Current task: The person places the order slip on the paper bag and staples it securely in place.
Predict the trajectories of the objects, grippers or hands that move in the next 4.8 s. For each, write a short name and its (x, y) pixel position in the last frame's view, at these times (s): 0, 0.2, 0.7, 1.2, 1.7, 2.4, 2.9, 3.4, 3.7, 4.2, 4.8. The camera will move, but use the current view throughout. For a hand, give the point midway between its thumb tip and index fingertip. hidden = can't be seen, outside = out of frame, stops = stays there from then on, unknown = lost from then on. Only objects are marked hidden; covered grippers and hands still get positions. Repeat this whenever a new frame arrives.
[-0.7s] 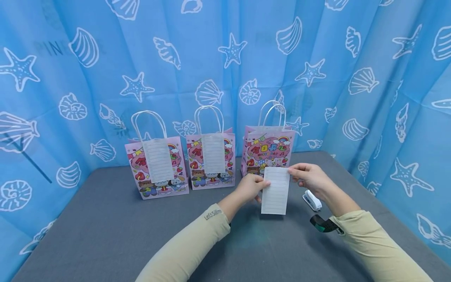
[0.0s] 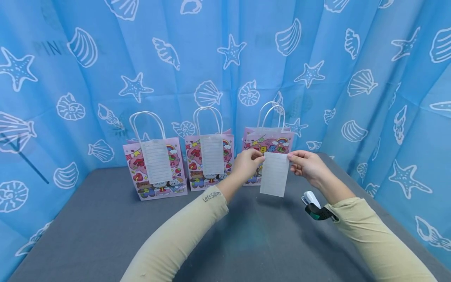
white paper order slip: (275, 175) (274, 170) (270, 158) (269, 154) stops
left hand: (269, 158) (266, 147) (264, 130) (265, 131) (266, 135) stops
right hand: (291, 155) (290, 150) (287, 140) (286, 137) (287, 134) (282, 135) (290, 132) (309, 160) (314, 180) (315, 195) (310, 204)

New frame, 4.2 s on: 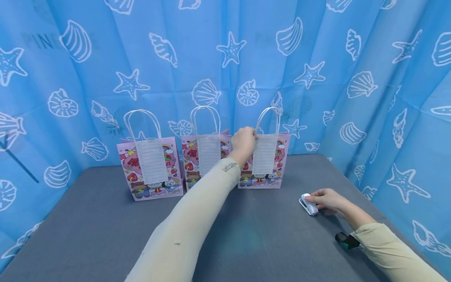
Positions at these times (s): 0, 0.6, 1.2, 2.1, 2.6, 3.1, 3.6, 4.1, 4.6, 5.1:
small white stapler: (309, 204) (306, 205) (306, 196) (305, 177) (303, 173) (301, 165) (292, 155) (284, 145) (281, 140) (278, 137)
right hand: (313, 197) (308, 206) (306, 197) (304, 177) (302, 169) (303, 162) (294, 153) (287, 144) (283, 140) (280, 135)

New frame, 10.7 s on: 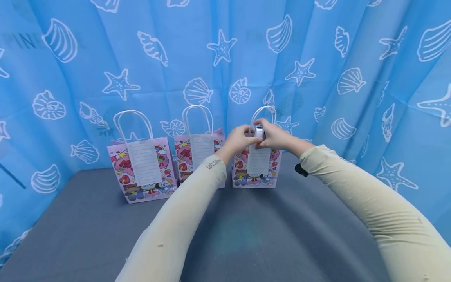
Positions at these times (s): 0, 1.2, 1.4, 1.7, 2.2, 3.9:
small white stapler: (259, 133) (281, 120) (296, 128) (309, 146) (309, 178) hidden
left hand: (263, 135) (249, 125) (238, 130) (215, 140) (183, 158) unknown
right hand: (259, 134) (282, 119) (298, 125) (306, 144) (311, 172) unknown

